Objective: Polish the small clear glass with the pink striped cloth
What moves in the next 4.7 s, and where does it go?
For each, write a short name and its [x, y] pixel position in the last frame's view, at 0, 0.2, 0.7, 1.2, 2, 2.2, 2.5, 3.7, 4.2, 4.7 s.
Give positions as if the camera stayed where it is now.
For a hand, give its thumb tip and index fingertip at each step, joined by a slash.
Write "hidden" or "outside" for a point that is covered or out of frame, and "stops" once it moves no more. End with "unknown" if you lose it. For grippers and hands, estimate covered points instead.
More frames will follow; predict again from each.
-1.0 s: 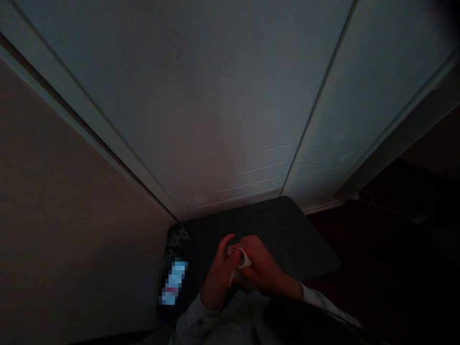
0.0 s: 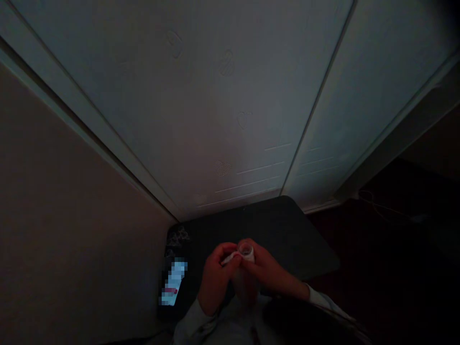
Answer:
small clear stemmed glass: [245, 252] [245, 254] [246, 255] [247, 256] [246, 259] [241, 256] [241, 255] [276, 264] [288, 266] [295, 276]
pink and white striped cloth: [243, 270] [245, 270] [246, 269] [246, 270] [247, 278] [246, 277] [247, 275] [263, 295] [270, 303] [272, 311]
left hand: [240, 257]/[239, 249] [242, 260]/[242, 251] [244, 263]/[245, 252] [242, 262]/[242, 249] [237, 259]/[238, 255] [235, 256]/[235, 254] [236, 254]/[232, 249] [229, 255]/[231, 254] stops
right hand: [238, 257]/[239, 257] [240, 259]/[235, 253] [241, 261]/[232, 242] [240, 263]/[232, 248] [239, 269]/[231, 254] [240, 266]/[232, 254] [240, 260]/[233, 254] [276, 290]/[264, 274] [299, 286]/[275, 281] [307, 309]/[282, 294]

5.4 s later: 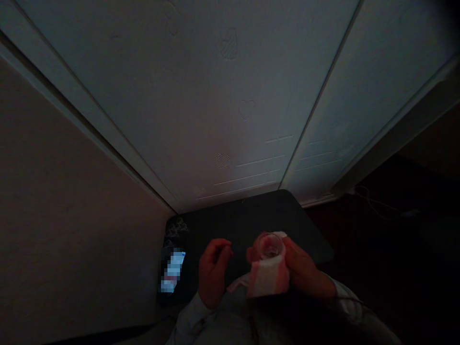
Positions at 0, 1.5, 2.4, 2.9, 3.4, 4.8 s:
small clear stemmed glass: [270, 249] [237, 251] [237, 251] [229, 245] [242, 249] [231, 245]
pink and white striped cloth: [267, 273] [253, 254] [250, 249] [250, 245] [251, 244] [247, 259]
left hand: [229, 246]/[231, 246] [241, 256]/[240, 241] [243, 256]/[242, 243] [230, 251]/[223, 238] [244, 255]/[243, 243] [232, 244]/[228, 234]
right hand: [278, 245]/[261, 259] [246, 235]/[240, 233] [246, 230]/[242, 246] [254, 229]/[242, 227] [250, 234]/[236, 239] [237, 257]/[245, 259]

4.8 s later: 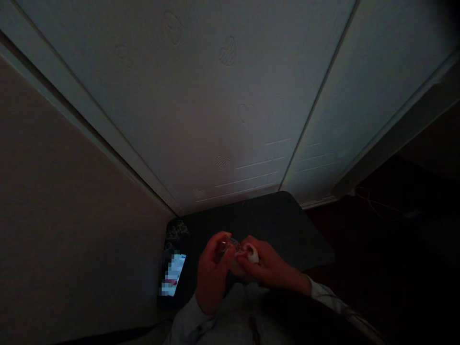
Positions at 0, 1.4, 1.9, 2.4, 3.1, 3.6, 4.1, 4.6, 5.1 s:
pink and white striped cloth: [247, 261] [241, 270] [244, 262] [250, 258] [251, 250] [243, 242] [246, 243] [248, 244] [251, 273]
left hand: [232, 246]/[228, 236] [242, 256]/[241, 248] [228, 245]/[225, 235] [233, 249]/[229, 236] [236, 249]/[238, 239] [235, 250]/[236, 240] [238, 258]/[241, 247] [239, 255]/[235, 242] [229, 241]/[229, 234]
right hand: [237, 259]/[245, 261] [233, 264]/[239, 273] [238, 251]/[236, 251] [243, 243]/[242, 235] [255, 225]/[241, 226] [250, 233]/[248, 228] [248, 237]/[239, 229] [249, 239]/[241, 231] [247, 250]/[248, 249]

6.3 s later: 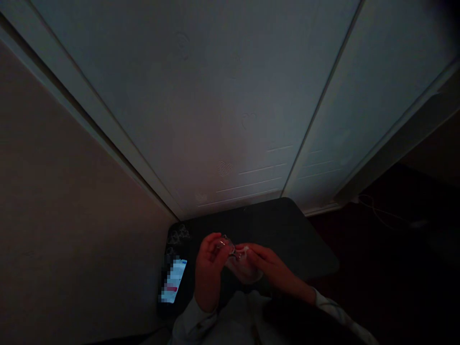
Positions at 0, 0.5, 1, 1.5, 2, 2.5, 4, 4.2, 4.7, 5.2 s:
small clear stemmed glass: [226, 248] [205, 230] [185, 180] [205, 196] [214, 218] [177, 226] [144, 242] [143, 235] [145, 230] [152, 237]
pink and white striped cloth: [245, 265] [242, 252] [238, 233] [232, 207] [220, 206] [183, 211] [152, 239] [155, 238] [146, 262] [148, 251]
left hand: [227, 245]/[220, 235] [197, 222]/[195, 217] [196, 187]/[178, 171] [210, 202]/[202, 181] [216, 227]/[213, 202] [172, 241]/[178, 214] [133, 239]/[152, 221] [137, 243]/[149, 223] [145, 236]/[148, 218] [151, 235]/[147, 225]

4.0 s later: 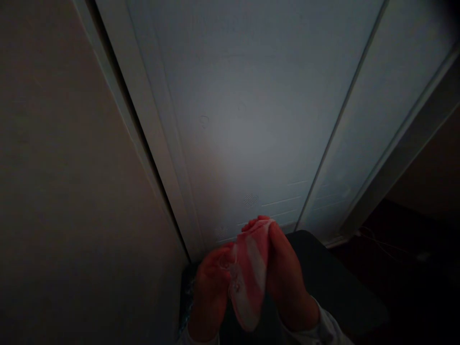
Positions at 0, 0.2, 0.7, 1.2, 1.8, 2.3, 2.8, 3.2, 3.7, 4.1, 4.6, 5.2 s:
small clear stemmed glass: [233, 277] [231, 268] [225, 263] [235, 271] [236, 266] [243, 267] [250, 266] [252, 268] [251, 272] [246, 275] [256, 271] [246, 259]
pink and white striped cloth: [249, 271] [251, 271] [243, 305] [252, 287] [251, 304] [259, 315] [264, 311] [267, 279] [265, 304] [259, 311] [261, 304] [259, 264]
left hand: [227, 272]/[228, 252] [235, 277]/[227, 253] [231, 269]/[221, 248] [235, 269]/[223, 257] [236, 270]/[227, 265] [245, 272]/[235, 266] [250, 272]/[248, 256] [252, 276]/[251, 260] [255, 281]/[257, 262] [254, 283]/[254, 267] [258, 286]/[254, 276] [249, 277]/[243, 265]
right hand: [269, 223]/[255, 228] [267, 225]/[255, 235] [243, 268]/[235, 263] [259, 261]/[256, 268] [257, 270]/[251, 275] [255, 274]/[244, 270] [262, 265]/[257, 262] [274, 256]/[266, 255] [264, 269]/[264, 264] [265, 262]/[259, 251] [272, 250]/[266, 249] [274, 243]/[265, 245]

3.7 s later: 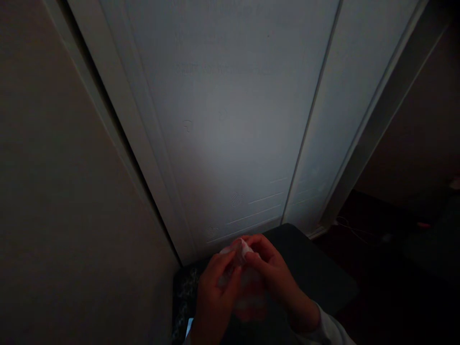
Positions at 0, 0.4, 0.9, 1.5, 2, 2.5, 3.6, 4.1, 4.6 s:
small clear stemmed glass: [236, 260] [232, 264] [241, 259] [233, 250] [234, 257] [237, 248] [225, 254] [226, 256] [227, 263]
pink and white striped cloth: [247, 284] [243, 291] [245, 285] [242, 251] [230, 253] [222, 253] [220, 281] [233, 284] [232, 294]
left hand: [240, 267]/[241, 251] [239, 269]/[239, 256] [243, 272]/[239, 264] [235, 265]/[230, 256] [236, 272]/[231, 254] [236, 268]/[234, 253] [217, 260]/[221, 268] [228, 272]/[224, 268] [231, 273]/[226, 268]
right hand: [246, 254]/[246, 251] [247, 248]/[243, 241] [252, 238]/[249, 239] [254, 232]/[247, 235] [241, 247]/[241, 243] [237, 251]/[232, 241] [227, 267]/[224, 255] [231, 267]/[222, 249] [237, 275]/[227, 253]

